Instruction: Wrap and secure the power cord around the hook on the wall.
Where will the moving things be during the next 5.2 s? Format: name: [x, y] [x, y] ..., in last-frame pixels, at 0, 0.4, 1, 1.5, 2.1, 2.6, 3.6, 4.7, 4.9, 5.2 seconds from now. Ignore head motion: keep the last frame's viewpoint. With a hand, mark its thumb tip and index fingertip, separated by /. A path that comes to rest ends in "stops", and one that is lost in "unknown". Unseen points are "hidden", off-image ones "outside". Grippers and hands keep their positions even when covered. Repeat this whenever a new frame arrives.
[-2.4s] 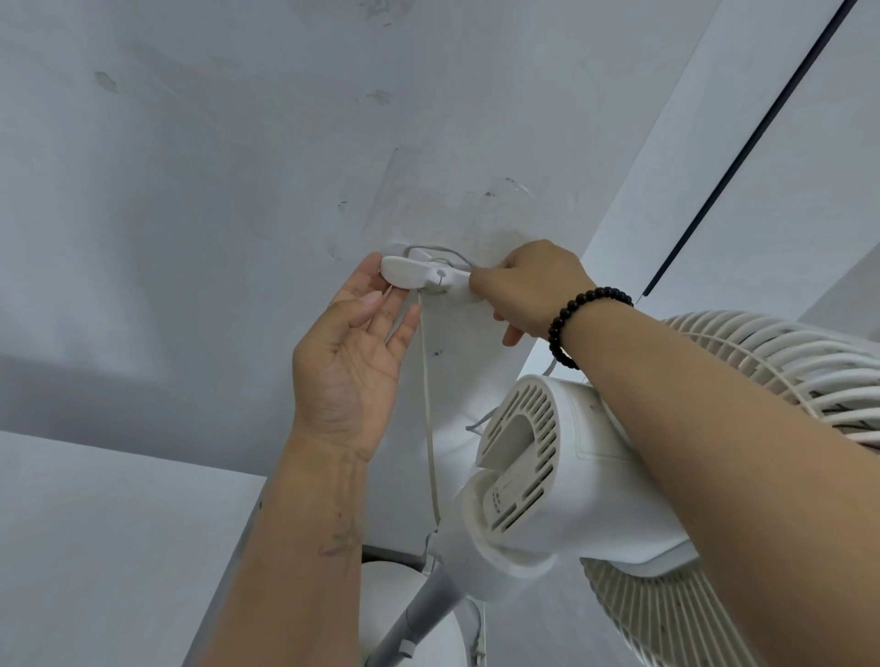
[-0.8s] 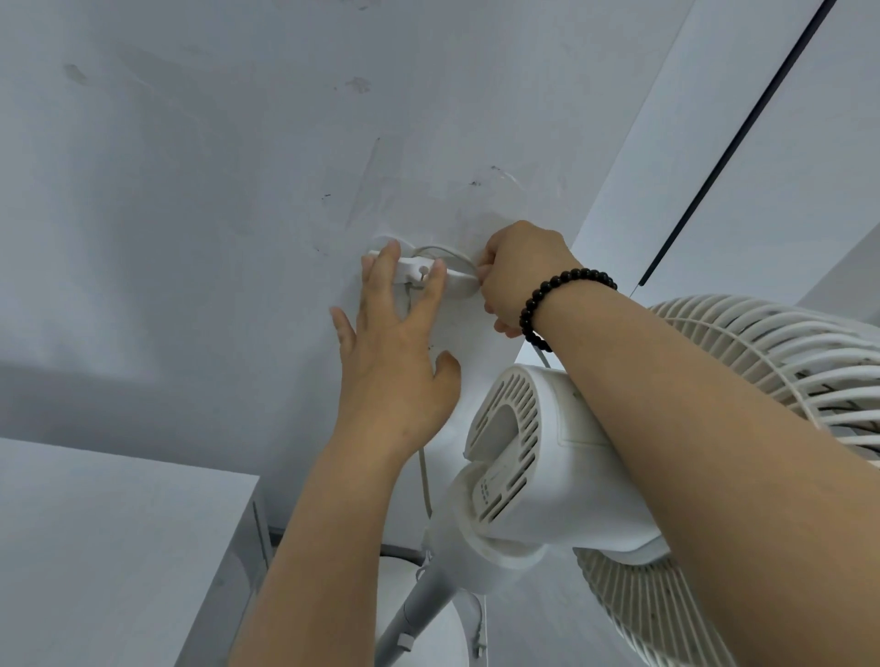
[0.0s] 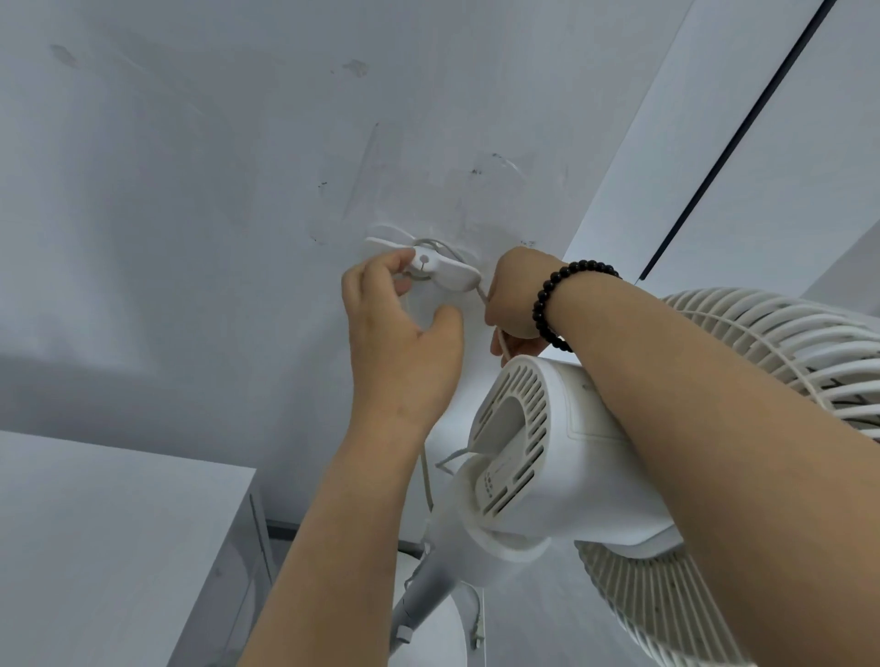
white power cord: [483, 294] [459, 305] [452, 315] [422, 335] [401, 296] [390, 287] [389, 272] [427, 234] stops
left hand: [440, 306]/[422, 247] [457, 335]/[446, 251] [428, 295]/[463, 301] [420, 308]/[430, 319] [391, 291]/[404, 296] [384, 287]/[396, 284] [352, 277]/[369, 259] [377, 273]/[365, 235] [376, 276]/[353, 237] [373, 275]/[356, 242]
right hand: [491, 311]/[497, 310] [476, 326]/[481, 349] [458, 341]/[476, 350] [423, 312]/[439, 336] [413, 293]/[431, 326] [394, 288]/[416, 323] [418, 266]/[436, 305] [508, 235]/[521, 246] [496, 237]/[516, 268] [518, 232]/[535, 245]

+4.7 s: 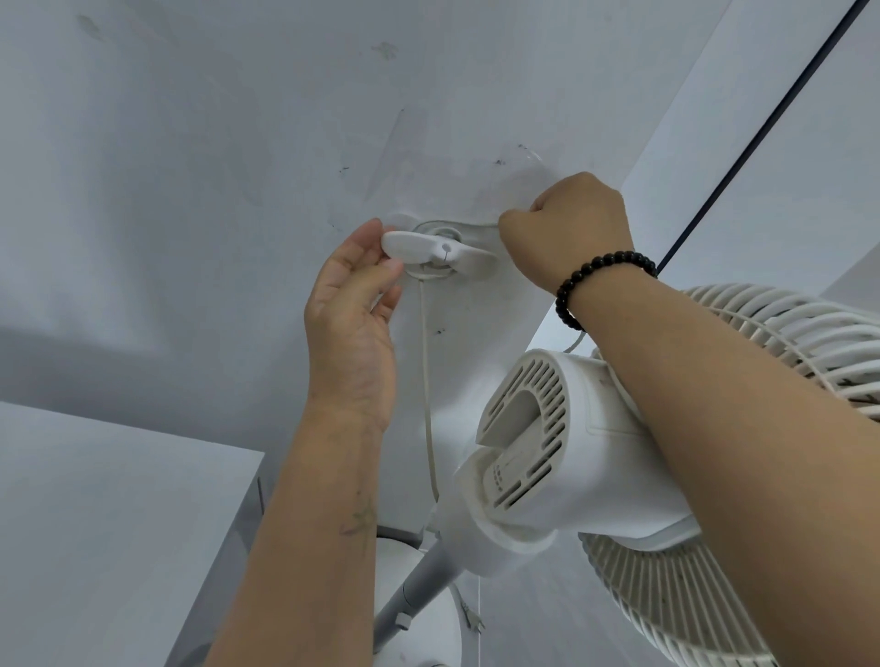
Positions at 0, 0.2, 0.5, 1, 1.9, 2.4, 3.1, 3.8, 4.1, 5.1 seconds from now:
white power cord: [447, 224] [449, 229] [448, 230] [456, 231] [477, 295] [473, 330] [448, 296] [439, 291] [434, 288] [400, 288]
left hand: [397, 261]/[385, 223] [396, 265]/[374, 225] [393, 263]/[376, 230] [388, 264]/[379, 232] [445, 314]/[467, 303] [464, 301]/[479, 334] [441, 288]/[459, 294] [427, 273]/[459, 274] [420, 264]/[460, 262] [341, 257]/[385, 249]
right hand: [528, 229]/[542, 240] [515, 231]/[534, 263] [537, 226]/[555, 240] [552, 243]/[561, 245] [489, 323]/[489, 354] [475, 368]/[472, 366] [458, 304]/[476, 312] [454, 298]/[473, 318] [436, 289]/[450, 315] [418, 296]/[432, 334]

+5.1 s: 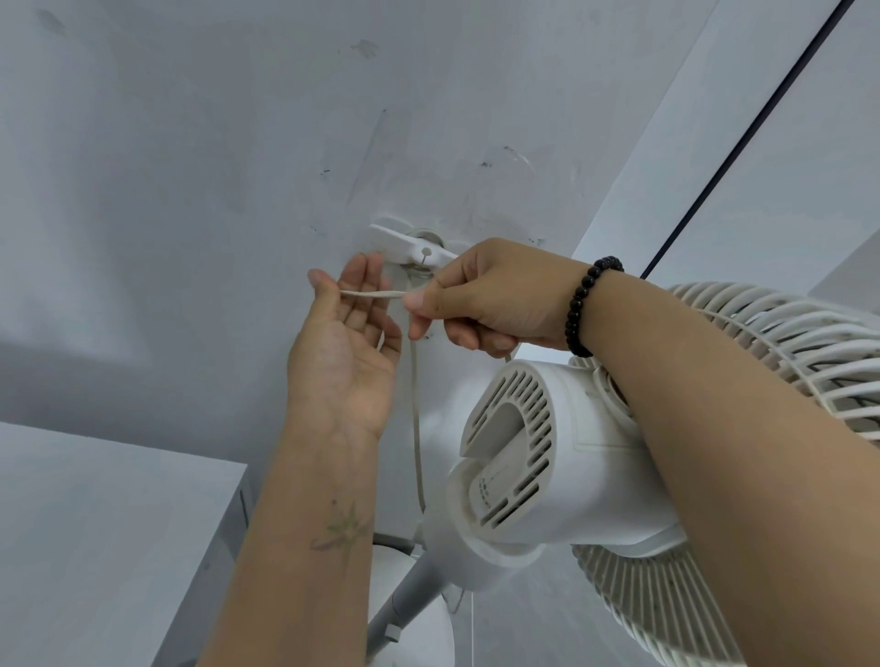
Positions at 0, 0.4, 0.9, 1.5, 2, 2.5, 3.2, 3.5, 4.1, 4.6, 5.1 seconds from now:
white power cord: [385, 294] [383, 283] [399, 279] [408, 262] [420, 209] [436, 198] [437, 226] [439, 230] [443, 235] [446, 233] [464, 306]
left hand: [323, 262]/[369, 254] [392, 279]/[422, 277] [359, 265]/[381, 262] [418, 265]/[399, 243] [389, 244]/[373, 230] [387, 243]/[380, 239] [388, 239]/[380, 235] [388, 240]/[378, 232] [386, 232]/[389, 273] [402, 245]/[432, 277] [446, 282]/[450, 286]
right hand: [403, 303]/[418, 342] [415, 278]/[427, 316] [417, 292]/[450, 340] [426, 290]/[448, 335] [471, 227]/[473, 263] [524, 210]/[516, 230] [484, 219]/[504, 257] [488, 239]/[495, 268] [494, 268]/[489, 296] [494, 274]/[498, 311] [484, 326]/[466, 336]

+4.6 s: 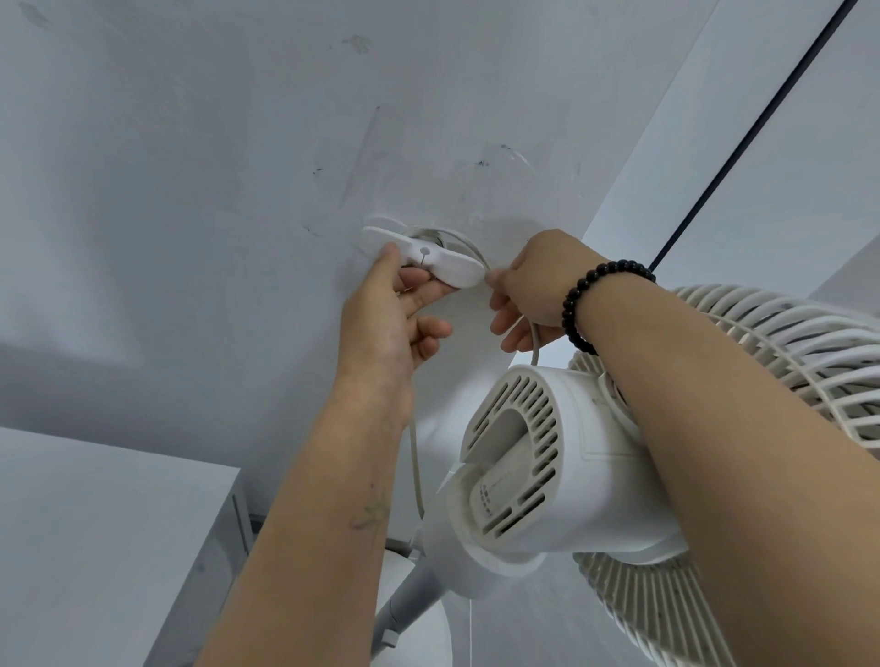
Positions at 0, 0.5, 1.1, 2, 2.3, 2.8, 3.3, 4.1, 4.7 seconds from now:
white power cord: [443, 234] [460, 309] [454, 326] [420, 309] [400, 318] [429, 291] [418, 267] [402, 285] [405, 265]
left hand: [396, 246]/[427, 278] [443, 284]/[446, 287] [450, 295]/[431, 289] [405, 283]/[383, 288] [397, 271]/[393, 275] [398, 261]/[394, 257] [396, 252]/[415, 256] [359, 257]/[374, 249] [389, 286]/[390, 251]
right hand: [491, 276]/[496, 313] [481, 329]/[463, 339] [480, 364]/[482, 383] [481, 386]/[462, 401] [429, 386]/[427, 381] [443, 353]/[443, 359] [426, 293]/[417, 313] [426, 301]/[438, 333] [431, 281]/[430, 310]

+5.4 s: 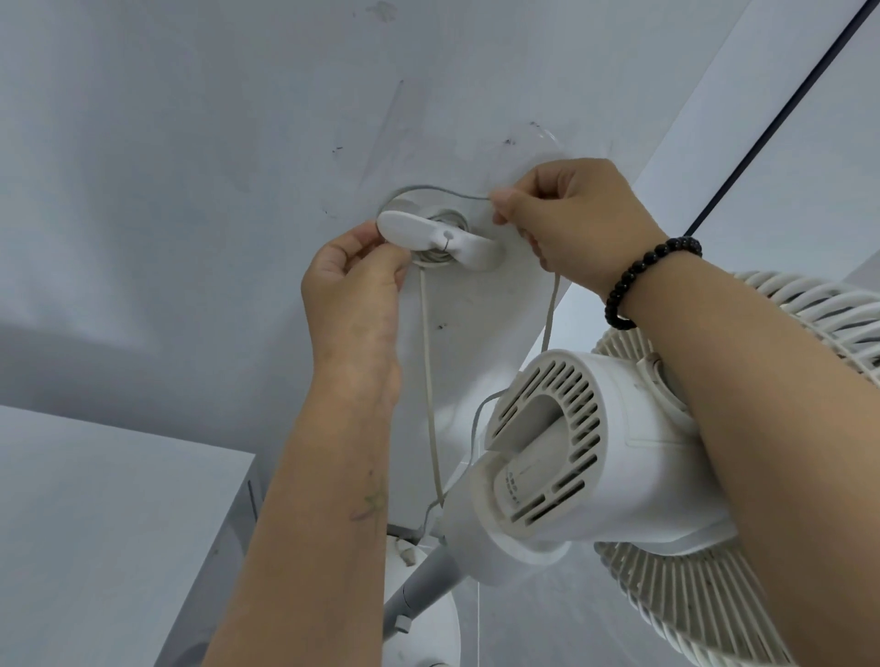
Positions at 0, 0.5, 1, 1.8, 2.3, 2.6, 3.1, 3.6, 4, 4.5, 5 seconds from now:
white power cord: [429, 187] [446, 177] [446, 200] [454, 218] [452, 220] [453, 219] [483, 299] [488, 295] [480, 318] [462, 298] [477, 271]
left hand: [402, 254]/[390, 224] [406, 254]/[391, 227] [416, 253]/[388, 224] [453, 273]/[463, 256] [460, 270]/[467, 255] [454, 280]/[467, 264] [477, 285]/[460, 272] [487, 285]/[455, 280] [481, 288]/[484, 307] [442, 271]/[460, 281] [462, 282]/[466, 289]
right hand: [493, 192]/[497, 228] [518, 158]/[538, 206] [526, 188]/[574, 207] [500, 229]/[536, 246] [510, 259]/[513, 286] [512, 278]/[492, 302] [483, 346]/[469, 344] [509, 369]/[501, 372] [494, 364]/[479, 380] [527, 345]/[528, 360] [513, 288]/[508, 309]

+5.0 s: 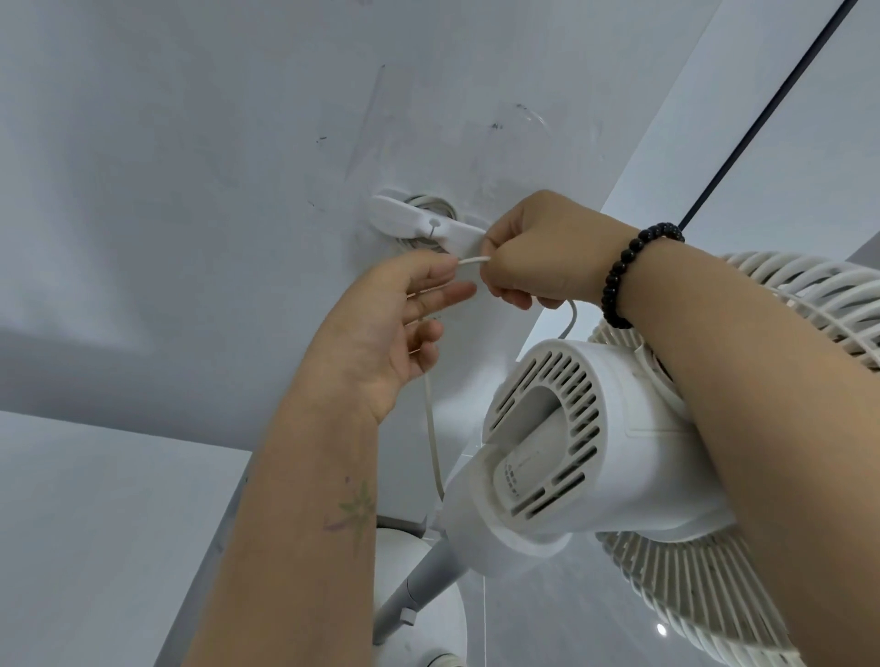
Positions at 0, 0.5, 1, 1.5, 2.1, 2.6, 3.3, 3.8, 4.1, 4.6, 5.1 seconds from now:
white power cord: [467, 260] [452, 242] [424, 196] [416, 191] [421, 183] [426, 175] [432, 199] [439, 199] [440, 202] stops
left hand: [452, 271]/[457, 279] [468, 244]/[463, 234] [361, 209]/[368, 222] [360, 205]/[365, 212] [371, 204]/[375, 196] [398, 216]/[362, 194] [394, 222]/[372, 199] [399, 215]/[382, 216] [406, 215]/[381, 216] [404, 218]/[387, 236] [406, 211]/[437, 244]
right hand: [505, 277]/[499, 298] [477, 264]/[469, 283] [507, 236]/[497, 250] [442, 185]/[456, 243] [451, 174]/[464, 238] [472, 156]/[482, 219] [504, 131]/[508, 199] [548, 173]/[554, 196] [568, 185]/[564, 197] [549, 261]/[541, 278] [484, 296]/[495, 340]

